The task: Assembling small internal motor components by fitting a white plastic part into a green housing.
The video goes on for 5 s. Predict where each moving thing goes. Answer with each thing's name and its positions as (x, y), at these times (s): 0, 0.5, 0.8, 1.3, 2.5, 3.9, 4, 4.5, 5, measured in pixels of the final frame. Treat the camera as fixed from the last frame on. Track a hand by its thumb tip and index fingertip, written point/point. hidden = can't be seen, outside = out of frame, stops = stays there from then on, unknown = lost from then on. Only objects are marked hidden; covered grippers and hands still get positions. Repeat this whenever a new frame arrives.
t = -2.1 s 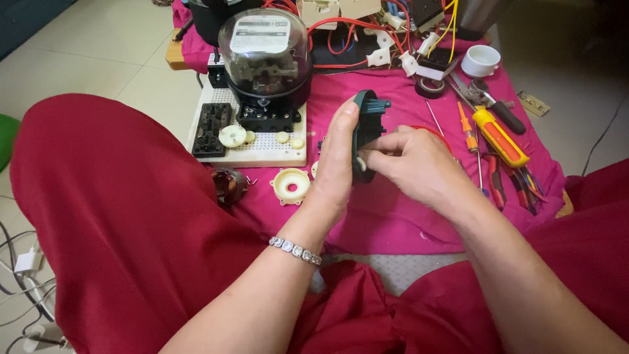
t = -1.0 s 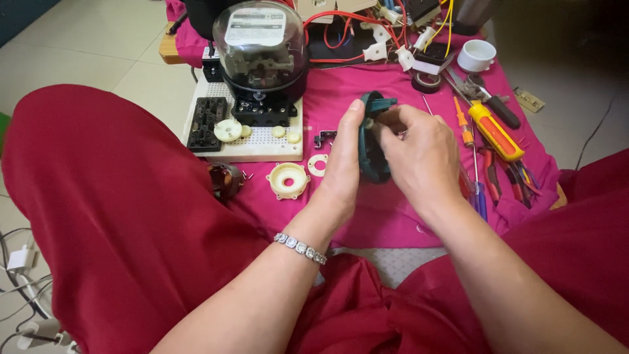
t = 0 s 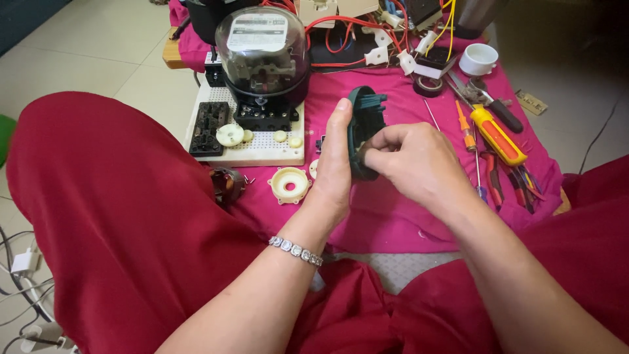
round dark green plastic housing: (364, 134) (358, 130) (365, 139) (376, 143) (360, 136) (360, 138) (361, 138) (374, 146) (368, 141)
small white crumpled wad: (362, 153) (352, 142) (358, 133) (375, 126) (352, 148) (357, 157) (356, 155) (366, 135) (370, 127)
left hand: (340, 106)/(370, 115) (330, 104)/(366, 109) (335, 101)/(383, 115) (345, 102)/(385, 116) (328, 106)/(364, 113) (334, 109)/(365, 112) (330, 91)/(376, 118) (349, 106)/(392, 117) (339, 100)/(375, 106)
right hand: (367, 159)/(367, 156) (357, 146)/(357, 144) (359, 139)/(358, 136) (382, 131)/(382, 129) (361, 157)/(358, 154) (369, 164)/(366, 164) (367, 163)/(367, 163) (370, 141)/(371, 138) (374, 140)/(379, 128)

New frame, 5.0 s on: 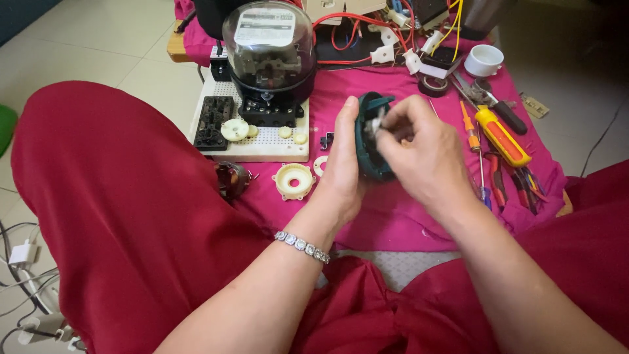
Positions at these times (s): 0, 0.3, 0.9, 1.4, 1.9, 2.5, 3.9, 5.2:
round dark green plastic housing: (374, 138) (373, 138) (377, 139) (376, 141) (389, 142) (384, 136) (383, 140) (390, 134)
small white crumpled wad: (375, 124) (365, 130) (371, 130) (370, 141) hidden hidden hidden hidden
left hand: (346, 96)/(380, 103) (343, 98)/(381, 107) (347, 98)/(386, 110) (349, 92)/(387, 111) (393, 106)/(388, 98) (375, 96)/(375, 126) (364, 95)/(368, 105) (384, 110)/(378, 112)
right hand: (379, 137)/(385, 125) (371, 142)/(366, 128) (380, 136)/(378, 125) (376, 145)/(368, 130) (385, 143)/(388, 142) (383, 134)/(386, 128) (388, 147)/(390, 145) (399, 140)/(395, 140)

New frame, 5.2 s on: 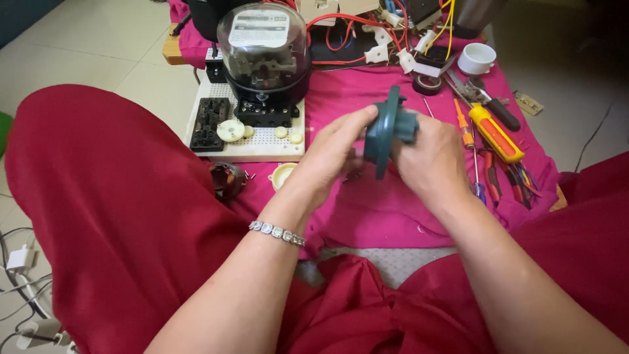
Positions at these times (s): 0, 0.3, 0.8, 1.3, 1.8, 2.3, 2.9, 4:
round dark green plastic housing: (385, 133) (380, 136) (385, 140) (387, 140) (387, 140) (379, 136) (357, 120) (364, 120)
left hand: (378, 109)/(373, 111) (366, 92)/(376, 94) (369, 102)/(377, 96) (375, 115)/(379, 100) (386, 126)/(381, 104) (373, 107)/(374, 115) (311, 80)/(353, 98) (380, 108)/(361, 87)
right hand: (395, 138)/(391, 139) (373, 132)/(384, 139) (380, 146)/(384, 155) (380, 142)/(380, 146) (381, 144)/(382, 152) (380, 136)/(380, 139) (413, 99)/(429, 86) (368, 153)/(367, 150)

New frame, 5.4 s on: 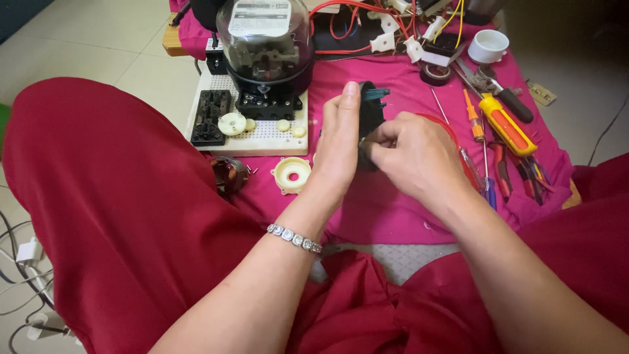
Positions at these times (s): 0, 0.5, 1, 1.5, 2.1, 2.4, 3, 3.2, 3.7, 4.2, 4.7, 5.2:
round dark green plastic housing: (368, 126) (379, 126) (365, 109) (353, 120) (366, 128) (340, 118) (338, 115) (351, 123) (343, 117) (361, 130) (376, 129) (374, 127)
small white crumpled wad: (363, 145) (386, 99) (410, 79) (376, 103) (389, 92) (351, 117) (353, 120) (345, 119) (356, 116) (373, 112) (401, 98) (402, 95)
left hand: (355, 83)/(356, 94) (345, 78)/(371, 92) (321, 96)/(359, 97) (283, 91)/(361, 105) (327, 98)/(369, 97) (296, 95)/(339, 92) (296, 91)/(334, 91) (312, 96)/(349, 99) (304, 76)/(339, 91) (375, 98)/(376, 88) (384, 100)/(388, 89) (357, 84)/(379, 96)
right hand: (372, 149)/(373, 148) (393, 99)/(398, 102) (415, 87)/(417, 71) (383, 114)/(378, 99) (394, 106)/(390, 92) (361, 125)/(357, 112) (364, 125)/(363, 117) (356, 126)/(354, 115) (363, 126)/(361, 116) (381, 114)/(377, 107) (403, 102)/(404, 98) (404, 98)/(407, 95)

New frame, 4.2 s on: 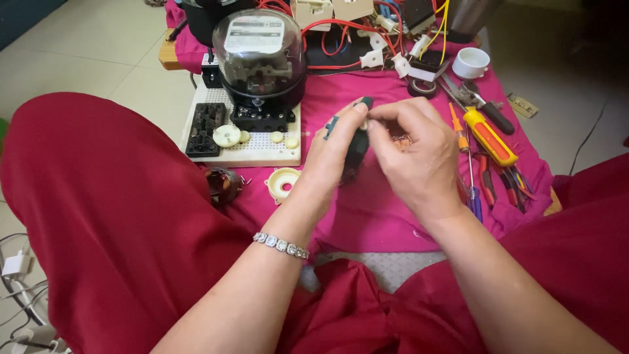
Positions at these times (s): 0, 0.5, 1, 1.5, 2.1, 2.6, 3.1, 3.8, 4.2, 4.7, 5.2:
round dark green plastic housing: (354, 140) (368, 138) (366, 137) (369, 139) (330, 126) (316, 125) (366, 142) (382, 146) (377, 141) (382, 141) (380, 127)
small white crumpled wad: (365, 123) (392, 109) (393, 106) (395, 115) (363, 135) (331, 154) (373, 107) (393, 103) (394, 105) (407, 106) (405, 110)
left hand: (366, 109)/(368, 100) (375, 111)/(379, 101) (349, 96)/(370, 107) (360, 96)/(376, 108) (288, 90)/(322, 108) (270, 101)/(311, 106) (362, 95)/(379, 115) (389, 107)/(395, 127) (366, 94)/(386, 109) (376, 97)/(391, 107) (348, 100)/(344, 82)
right hand: (372, 124)/(368, 118) (393, 113)/(395, 109) (395, 109)/(398, 107) (394, 114)/(398, 108) (361, 143)/(365, 136) (332, 159)/(325, 144) (373, 115)/(375, 106) (401, 93)/(387, 97) (405, 103)/(393, 95) (413, 100)/(400, 97) (414, 98)/(408, 91)

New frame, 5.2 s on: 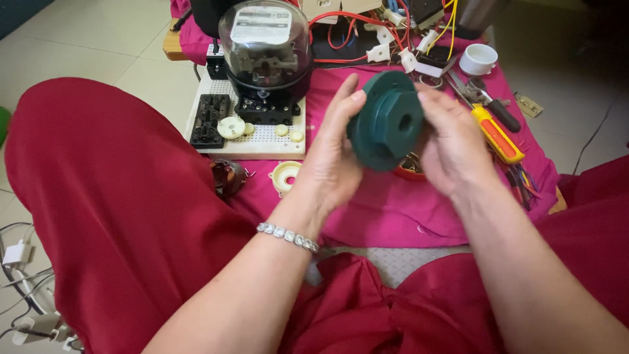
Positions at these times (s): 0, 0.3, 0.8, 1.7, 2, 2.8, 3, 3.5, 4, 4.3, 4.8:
round dark green plastic housing: (387, 121) (390, 141) (380, 117) (376, 129) (367, 125) (378, 118) (391, 113) (389, 147) (376, 139) (382, 132) (392, 124)
small white crumpled wad: (412, 105) (411, 107) (423, 96) (411, 102) (377, 113) (404, 90) (430, 90) (401, 101) (379, 114) (411, 104) (423, 93)
left hand: (357, 92)/(352, 76) (398, 117)/(390, 119) (365, 93)/(367, 93) (357, 98)/(358, 87) (384, 136)/(371, 82) (389, 130)/(379, 81) (391, 119)/(374, 76) (387, 129)/(391, 115) (386, 134)/(385, 114) (391, 130)/(389, 109) (390, 131)/(376, 90)
right hand: (422, 93)/(416, 86) (412, 99)/(409, 87) (417, 95)/(414, 84) (409, 105)/(408, 90) (382, 111)/(382, 102) (407, 89)/(406, 87) (439, 81)/(433, 86) (410, 100)/(402, 94) (378, 113)/(378, 104) (420, 102)/(414, 97) (432, 94)/(421, 90)

